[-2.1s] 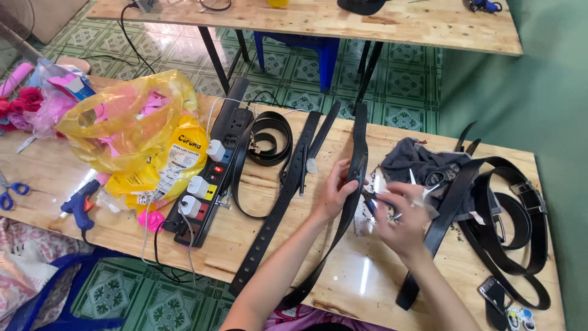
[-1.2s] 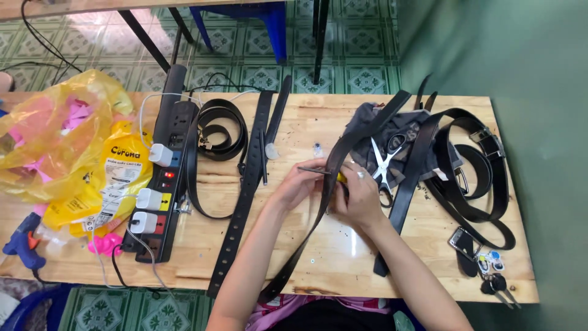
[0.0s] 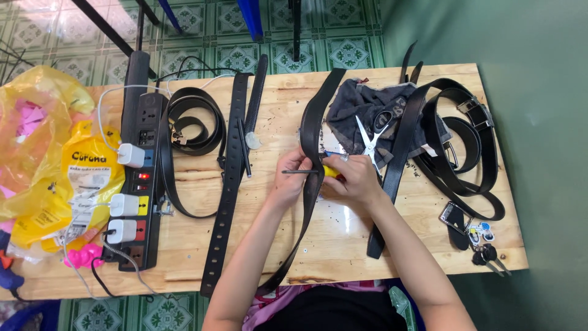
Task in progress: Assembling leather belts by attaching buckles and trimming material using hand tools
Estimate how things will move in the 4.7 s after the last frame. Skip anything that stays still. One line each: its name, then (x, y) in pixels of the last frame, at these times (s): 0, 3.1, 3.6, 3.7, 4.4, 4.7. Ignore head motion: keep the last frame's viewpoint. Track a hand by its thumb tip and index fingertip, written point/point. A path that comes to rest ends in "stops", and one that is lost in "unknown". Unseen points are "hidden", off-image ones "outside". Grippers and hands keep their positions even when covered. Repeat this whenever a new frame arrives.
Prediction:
black leather belt strap: (312, 186) hidden (70, 194) (181, 159) (294, 167) (300, 164)
yellow and red screwdriver: (329, 171) (456, 214) (431, 206) (431, 206) stops
blue-handled cutting pliers: hidden (334, 163) (334, 163) (334, 163) (326, 161) (339, 152)
right hand: (319, 176)/(324, 163) (444, 211)/(456, 218) (425, 217)/(437, 202) (425, 215)/(436, 200) (322, 188)/(338, 165) (338, 162)/(341, 152)

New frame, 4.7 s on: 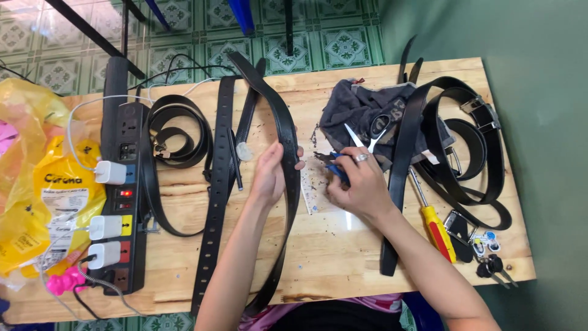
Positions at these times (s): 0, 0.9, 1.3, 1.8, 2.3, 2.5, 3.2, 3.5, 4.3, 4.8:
left hand: (282, 142)/(293, 132) (301, 165)/(299, 157) (304, 164)/(301, 157) (298, 153)/(304, 150) (305, 160)/(310, 157) (308, 158)/(311, 155) (304, 160)/(310, 160) (300, 159)/(305, 161) stops
right hand: (333, 177)/(336, 165) (323, 175)/(328, 151) (321, 173)/(327, 155) (328, 173)/(334, 150) (324, 175)/(329, 152) (323, 174)/(329, 151) (326, 178)/(330, 160) (324, 177)/(329, 155) (326, 175)/(327, 156) (322, 176)/(322, 156)

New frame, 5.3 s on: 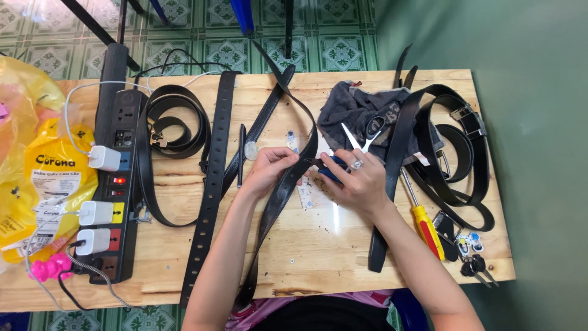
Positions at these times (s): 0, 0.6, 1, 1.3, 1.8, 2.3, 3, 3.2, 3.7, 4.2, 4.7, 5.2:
left hand: (303, 159)/(305, 162) (301, 158)/(305, 161) (306, 162)/(308, 164) (305, 168)/(305, 174) (304, 173)/(305, 176) (300, 164)/(303, 167) (298, 163)/(301, 168) (298, 162)/(300, 165) (298, 160)/(301, 164) (298, 165)/(298, 164) (298, 165)/(297, 161) (301, 159)/(302, 158)
right hand: (319, 170)/(321, 154) (321, 173)/(324, 153) (323, 170)/(324, 154) (323, 174)/(323, 163) (323, 179)/(322, 168) (320, 175)/(324, 159) (318, 173)/(318, 157) (318, 173)/(318, 158) (318, 174)/(323, 154) (316, 175)/(318, 158) (313, 177)/(317, 158) (321, 172)/(323, 152)

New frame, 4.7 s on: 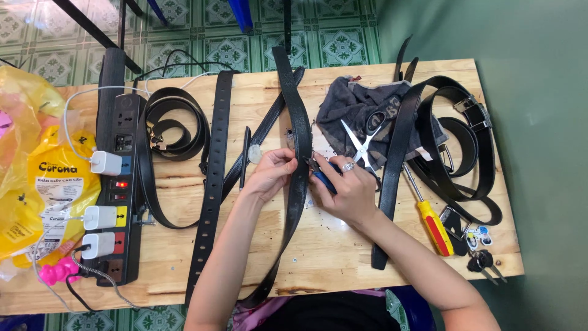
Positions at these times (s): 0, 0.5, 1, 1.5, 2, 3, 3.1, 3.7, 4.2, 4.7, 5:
black leather belt strap: (299, 182) (297, 183) (296, 181) (295, 182) (281, 177) (282, 179) (281, 178) (287, 180) (287, 194) (287, 189) (287, 189)
blue-handled cutting pliers: (322, 174) (328, 172) (323, 172) (321, 174) (328, 169) (322, 173) (320, 173) (328, 163) (332, 167) stops
left hand: (299, 164)/(297, 160) (300, 159)/(302, 158) (298, 159)/(299, 156) (301, 163)/(300, 158) (305, 164)/(295, 155) (307, 160)/(297, 161) (306, 158)/(296, 159) (311, 169)/(306, 161) (326, 122)/(308, 98) (289, 197)/(278, 163) (247, 224)/(256, 207)
right hand: (313, 177)/(316, 157) (320, 172)/(322, 152) (314, 174)/(317, 153) (313, 176)/(316, 160) (320, 169)/(322, 151) (315, 170)/(316, 154) (315, 170)/(316, 154) (323, 162)/(329, 149) (326, 166)/(331, 151) stops

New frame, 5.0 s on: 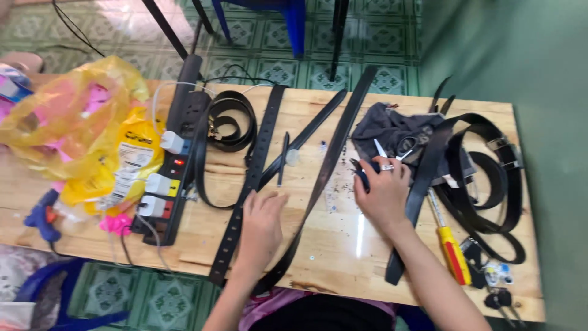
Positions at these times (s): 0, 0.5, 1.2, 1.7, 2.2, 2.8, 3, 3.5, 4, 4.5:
black leather belt strap: (319, 187) (316, 186) (328, 197) (329, 210) (322, 218) (321, 210) (319, 204) stops
black pen: (283, 159) (283, 159) (283, 159) (283, 159) (283, 159) (283, 159) (283, 153) (288, 163) (297, 163) (308, 163)
left hand: (278, 210)/(289, 197) (260, 290)/(259, 285) (279, 308)/(293, 296) (246, 307)/(256, 278) outside/(206, 326) (254, 228)/(272, 205) (290, 180)/(279, 166) (289, 189)/(287, 175) (293, 228)/(303, 244) (288, 145)/(293, 147)
right hand: (357, 177)/(361, 163) (323, 197)/(317, 185) (336, 189)/(332, 187) (333, 185)/(334, 186) (343, 179)/(336, 167) (347, 182)/(325, 166) (362, 186)/(345, 183) (335, 180)/(333, 178) (363, 164)/(358, 158) (330, 183)/(315, 175)

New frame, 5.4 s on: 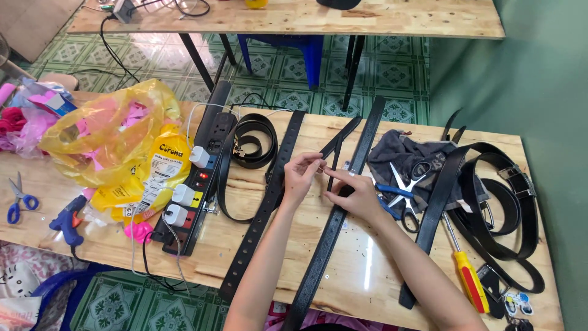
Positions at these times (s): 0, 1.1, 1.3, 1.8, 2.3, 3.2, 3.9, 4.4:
black pen: (334, 167) (326, 170) (326, 170) (325, 178) (332, 175) (330, 174) (326, 180) (329, 176)
left hand: (319, 162)/(322, 155) (324, 164)/(320, 149) (323, 165)/(311, 144) (312, 160)/(297, 141) (335, 182)/(326, 154) (323, 171)/(317, 149) (315, 160)/(319, 157) (325, 172)/(319, 152)
right hand: (324, 194)/(323, 172) (332, 185)/(322, 178) (329, 187)/(328, 185) (329, 191)/(329, 191) (334, 192)/(334, 193) (336, 189)/(334, 189) (328, 194)/(326, 196) (332, 192)/(332, 194)

